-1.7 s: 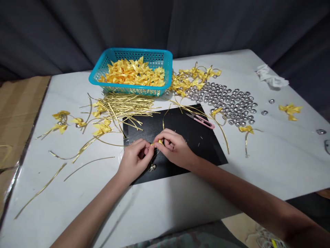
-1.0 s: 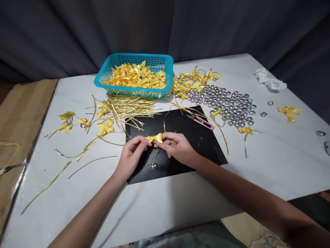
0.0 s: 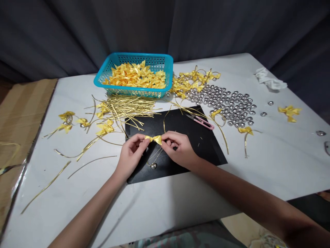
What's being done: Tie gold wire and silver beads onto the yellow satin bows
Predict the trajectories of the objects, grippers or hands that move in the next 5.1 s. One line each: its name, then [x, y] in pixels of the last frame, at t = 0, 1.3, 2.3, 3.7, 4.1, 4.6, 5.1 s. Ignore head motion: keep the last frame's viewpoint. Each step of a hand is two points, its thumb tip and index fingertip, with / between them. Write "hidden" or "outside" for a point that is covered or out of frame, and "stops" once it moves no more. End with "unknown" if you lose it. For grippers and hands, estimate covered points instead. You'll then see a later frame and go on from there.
yellow satin bow with threaded silver bead: [154, 139] [156, 148] [158, 143] [140, 133] [149, 142] [152, 144] [146, 144]
left hand: [152, 139]/[149, 143] [152, 148]/[151, 150] [153, 146]/[150, 149] [137, 134]/[134, 139] [146, 143]/[142, 149] [148, 144]/[146, 151] [143, 143]/[143, 148]
right hand: [161, 142]/[160, 145] [156, 144]/[154, 144] [168, 129]/[166, 133] [204, 137]/[202, 142] [147, 146]/[149, 142] [149, 148]/[151, 147] [154, 143]/[171, 149]

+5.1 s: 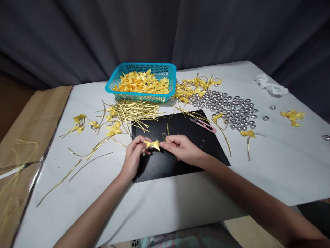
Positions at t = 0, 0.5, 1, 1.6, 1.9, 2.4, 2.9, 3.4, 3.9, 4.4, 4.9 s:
yellow satin bow with threaded silver bead: [152, 145] [156, 147] [159, 147] [159, 144] [159, 148] [161, 145] [161, 144] [160, 144] [160, 146] [161, 146] [165, 149]
left hand: [149, 143]/[148, 148] [154, 144]/[152, 149] [156, 143]/[153, 150] [154, 144]/[152, 150] [153, 144]/[152, 150] [158, 150]/[153, 143] [159, 147]/[155, 143] [155, 145]/[152, 144] [159, 149]/[152, 145] [158, 148]/[150, 147] [161, 149]/[164, 147]
right hand: [159, 143]/[175, 149] [176, 125]/[184, 137] [173, 131]/[183, 141] [157, 147]/[163, 152] [158, 152]/[166, 154] [158, 149]/[163, 152] [158, 148]/[164, 152] [159, 150]/[163, 147] [162, 147]/[159, 143] [171, 135]/[171, 135] [178, 136]/[199, 141]

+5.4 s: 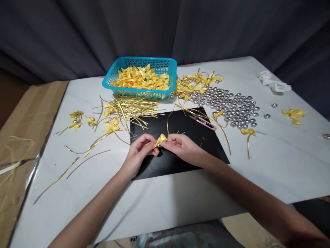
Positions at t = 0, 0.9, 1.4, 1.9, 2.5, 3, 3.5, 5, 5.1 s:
yellow satin bow with threaded silver bead: [161, 140] [162, 161] [162, 162] [165, 163] [160, 145] [160, 146] [161, 152] [162, 162] [163, 163]
left hand: [157, 142]/[154, 144] [156, 158]/[139, 157] [156, 157]/[137, 158] [161, 159]/[147, 158] [162, 146]/[161, 145] [160, 145]/[155, 150] [161, 147]/[153, 151] [168, 160]/[165, 163] [169, 161]/[166, 164]
right hand: [160, 142]/[173, 148] [157, 169]/[172, 178] [155, 172]/[170, 178] [161, 163]/[176, 171] [162, 154]/[171, 157] [173, 136]/[193, 142] [169, 138]/[175, 143] [178, 140]/[204, 144] [179, 135]/[202, 144]

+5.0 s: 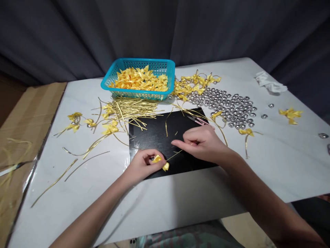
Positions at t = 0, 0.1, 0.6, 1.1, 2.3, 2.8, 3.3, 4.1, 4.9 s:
yellow satin bow with threaded silver bead: [161, 163] [162, 163] [161, 163] hidden [154, 150] [153, 147] [154, 150] [150, 151] [148, 150]
gold wire tie: hidden hidden hidden hidden hidden hidden hidden [135, 111] [142, 136]
right hand: [176, 140]/[202, 145] [177, 136]/[200, 144] [188, 125]/[202, 136] [196, 109]/[195, 107] [158, 148]/[160, 146] [159, 145]/[159, 145] [156, 150]/[163, 152] [136, 111]/[135, 114] [153, 139]/[149, 138]

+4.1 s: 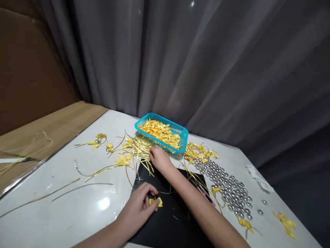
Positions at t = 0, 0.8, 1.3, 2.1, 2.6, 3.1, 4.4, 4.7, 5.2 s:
gold wire tie: [151, 153] [156, 183] [164, 186] [153, 194] [155, 197] [156, 206] [153, 208] stops
left hand: [158, 198]/[157, 197] [152, 178]/[157, 176] [151, 180]/[159, 184] [146, 183]/[141, 190] [149, 180]/[141, 191] [151, 198]/[139, 210] [150, 207]/[139, 216] [150, 206]/[138, 209] [150, 206]/[140, 211]
right hand: [151, 154]/[149, 155] [164, 192]/[159, 188] [171, 181]/[175, 179] [161, 189]/[156, 185] [165, 189]/[160, 196] [161, 192]/[161, 201] [153, 202]/[158, 208] [156, 200]/[159, 202] [155, 199]/[156, 200]

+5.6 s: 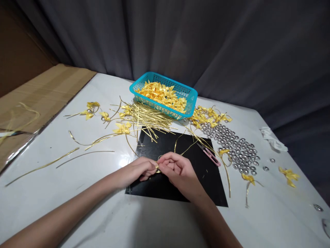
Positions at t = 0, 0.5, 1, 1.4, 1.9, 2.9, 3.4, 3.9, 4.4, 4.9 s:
yellow satin bow with threaded silver bead: [157, 167] [158, 167] [159, 166] [160, 167] [160, 168] [164, 164] [161, 168] [162, 171] stops
gold wire tie: [158, 172] [158, 167] [159, 164] [160, 165] [160, 166] [158, 180] [161, 172] [161, 176] stops
left hand: [154, 168]/[146, 172] [156, 165]/[156, 177] [160, 160]/[156, 170] [162, 165]/[158, 170] [162, 163]/[158, 169] [159, 163]/[157, 166] [162, 166]/[162, 167] [163, 172]/[160, 171] [165, 170]/[159, 168] [164, 169]/[155, 167]
right hand: [157, 164]/[159, 165] [160, 163]/[159, 168] [160, 161]/[160, 167] [161, 162]/[161, 166] [161, 163]/[160, 165] [166, 179]/[168, 185] [166, 164]/[165, 169] [166, 168]/[165, 173] [167, 168]/[165, 172] [164, 167]/[163, 171]

